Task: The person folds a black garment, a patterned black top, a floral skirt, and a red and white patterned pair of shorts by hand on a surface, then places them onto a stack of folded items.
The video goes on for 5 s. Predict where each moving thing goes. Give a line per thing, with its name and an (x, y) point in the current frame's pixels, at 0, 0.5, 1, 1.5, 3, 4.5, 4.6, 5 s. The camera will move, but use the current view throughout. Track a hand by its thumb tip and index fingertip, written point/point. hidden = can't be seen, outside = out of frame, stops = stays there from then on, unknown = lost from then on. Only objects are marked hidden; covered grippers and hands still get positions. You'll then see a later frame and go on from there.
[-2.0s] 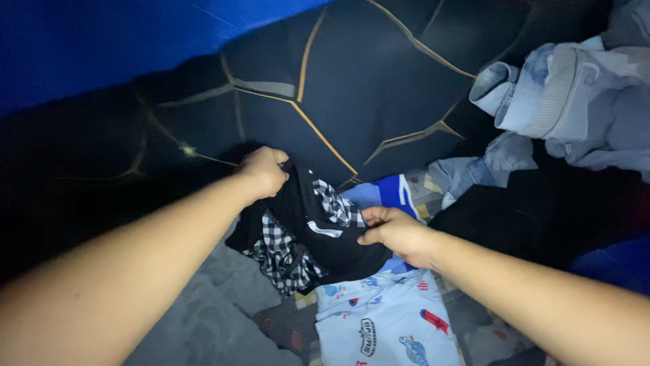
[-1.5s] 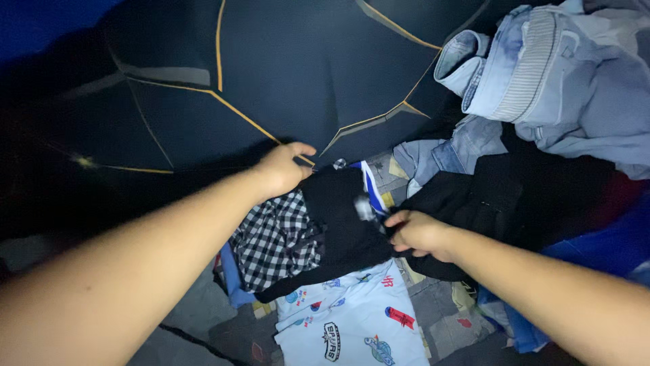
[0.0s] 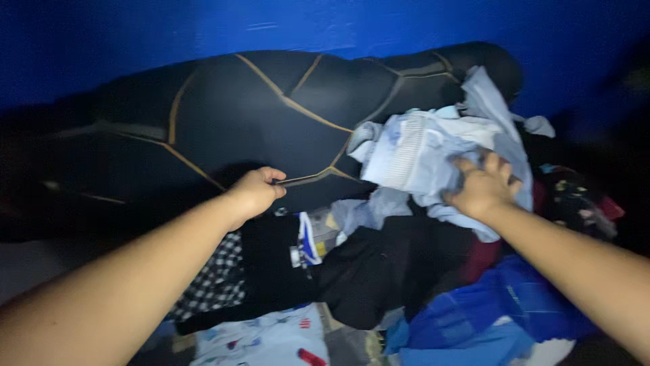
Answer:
black floral shorts: (574, 205) (547, 184) (535, 194) (582, 195) (480, 189) (518, 113) (514, 101) (498, 81)
red shorts with white drawstring: (610, 208) (610, 208) (588, 178) outside (553, 298) (564, 85) (568, 76) (520, 85)
pink satin shorts with red trim: hidden hidden (523, 219) (562, 238) (596, 309) (523, 237) stops
left hand: (285, 190)/(284, 177) (342, 185)/(341, 177) (352, 181)/(353, 176) (396, 175)/(400, 169) (468, 138)/(460, 124) (473, 31)/(456, 46) outside/(437, 16) outside
right hand: (444, 198)/(452, 161) (540, 211)/(568, 173) (527, 196)/(534, 203) (597, 152)/(588, 155) (557, 82)/(529, 89) (620, 31)/(600, 28) (634, 30)/(614, 29) (547, 81)/(572, 43)

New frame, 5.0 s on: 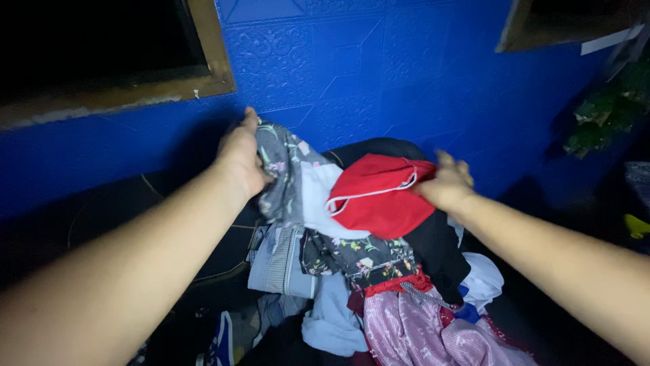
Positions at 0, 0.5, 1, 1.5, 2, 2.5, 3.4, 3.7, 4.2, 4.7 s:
black floral shorts: (320, 208) (300, 194) (268, 220) (248, 296) (209, 326) outside outside outside outside outside
red shorts with white drawstring: (381, 195) (395, 269) stops
left hand: (250, 108)/(260, 120) (203, 98)/(227, 104) (228, 117)/(252, 123) (234, 237)/(259, 192) (221, 213)/(246, 231) (209, 215)/(229, 252) (592, 321)/(617, 320) outside outside outside
right hand: (412, 187)/(427, 154) (375, 241)/(358, 188) (308, 183)/(294, 184) (251, 159)/(239, 166) (286, 226)/(302, 213) (322, 290)/(320, 278) outside outside outside outside

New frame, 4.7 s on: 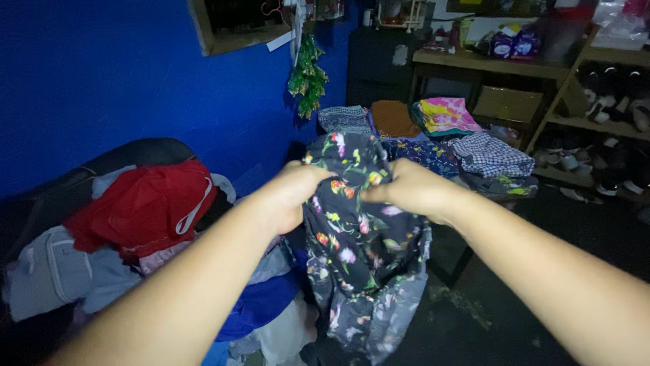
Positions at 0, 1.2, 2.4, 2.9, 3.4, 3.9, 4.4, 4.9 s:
black floral shorts: (364, 244) (282, 227) (370, 214) (342, 188) (330, 185) (366, 202) (332, 199) (370, 181)
left hand: (336, 173)/(345, 174) (267, 156)/(274, 147) (360, 177)/(363, 178) (320, 126)/(337, 134) (292, 144)/(305, 148) (339, 167)/(335, 161) (252, 157)/(246, 156) (363, 181)/(369, 184)
right hand: (366, 201)/(364, 193) (296, 131)/(281, 139) (359, 116)/(356, 127) (359, 183)/(364, 159) (372, 157)/(356, 163) (362, 129)/(349, 133) (395, 136)/(383, 140) (369, 102)/(345, 113)

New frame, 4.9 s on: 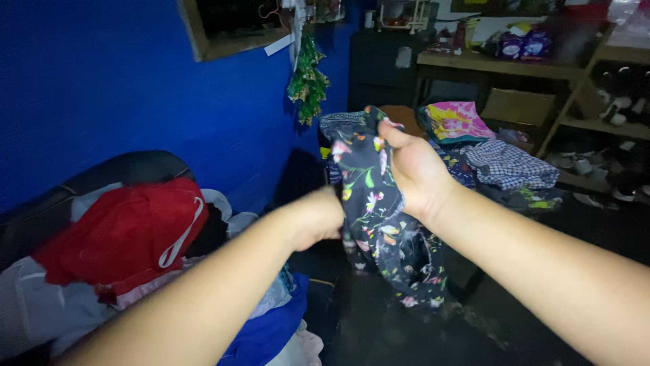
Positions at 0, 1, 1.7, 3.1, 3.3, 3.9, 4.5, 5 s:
black floral shorts: (381, 208) (379, 218) (364, 237) (405, 236) (400, 234) (403, 239) (379, 218) (391, 212)
left hand: (373, 208)/(380, 210) (258, 197)/(263, 187) (332, 148)/(318, 147) (346, 196)/(342, 185) (331, 195)/(320, 188) (339, 178)/(346, 185) (365, 162)/(373, 155) (409, 154)/(400, 116)
right hand: (379, 118)/(351, 132) (447, 135)/(424, 142) (381, 195)/(376, 167) (465, 177)/(464, 165) (467, 168)/(462, 160) (452, 181)/(441, 178) (412, 167)/(401, 141) (406, 112)/(396, 122)

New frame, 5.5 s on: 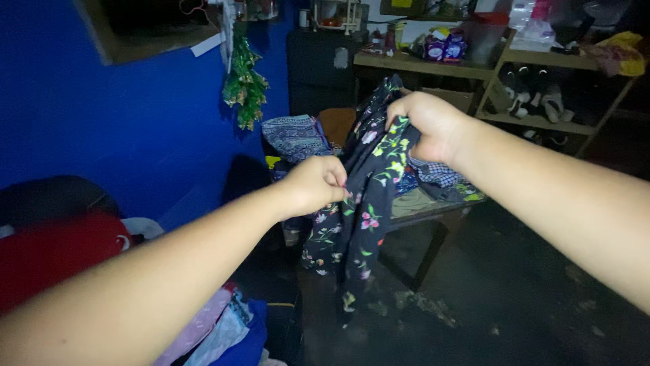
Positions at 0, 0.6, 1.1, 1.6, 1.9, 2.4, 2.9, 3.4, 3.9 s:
black floral shorts: (361, 198) (399, 159) (385, 131) (340, 120) (307, 87) (379, 95) (407, 159) (399, 145) (387, 165)
left hand: (345, 197)/(341, 186) (399, 150)/(385, 153) (353, 134)/(343, 134) (300, 107)/(290, 97) (276, 64)/(270, 57) (368, 104)/(365, 98) (401, 149)/(404, 148) (362, 119)/(369, 135) (367, 154)/(361, 162)
right hand: (388, 121)/(386, 108) (415, 62)/(417, 61) (415, 44)/(420, 44) (373, 38)/(378, 36) (360, 26)/(360, 24) (416, 68)/(407, 66) (456, 116)/(444, 108) (393, 119)/(375, 114) (390, 138)/(377, 140)

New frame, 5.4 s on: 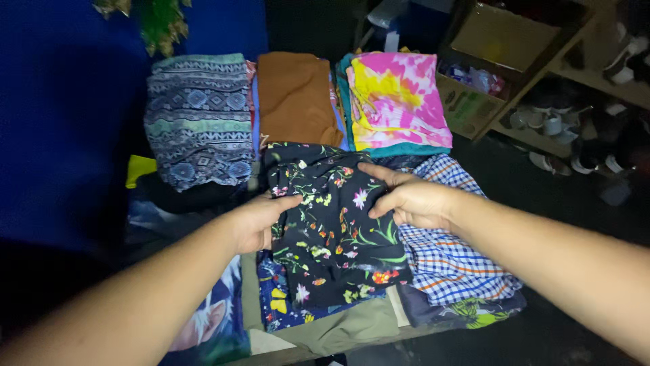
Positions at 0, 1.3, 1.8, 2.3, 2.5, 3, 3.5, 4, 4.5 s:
black floral shorts: (335, 229) (317, 266) (321, 256) (324, 253) (325, 251) (331, 260) stops
left hand: (301, 200)/(304, 198) (274, 254)/(268, 234) (278, 236)/(270, 203) (279, 232)/(277, 198) (278, 234)/(264, 200) (265, 217)/(241, 172) (222, 236)/(192, 187) (82, 322)/(37, 259) outside
right hand: (375, 216)/(357, 170) (365, 238)/(352, 220) (372, 214)/(361, 186) (378, 221)/(368, 189) (376, 222)/(365, 183) (366, 189)/(355, 137) (344, 189)/(326, 132) (233, 229)/(201, 155) outside

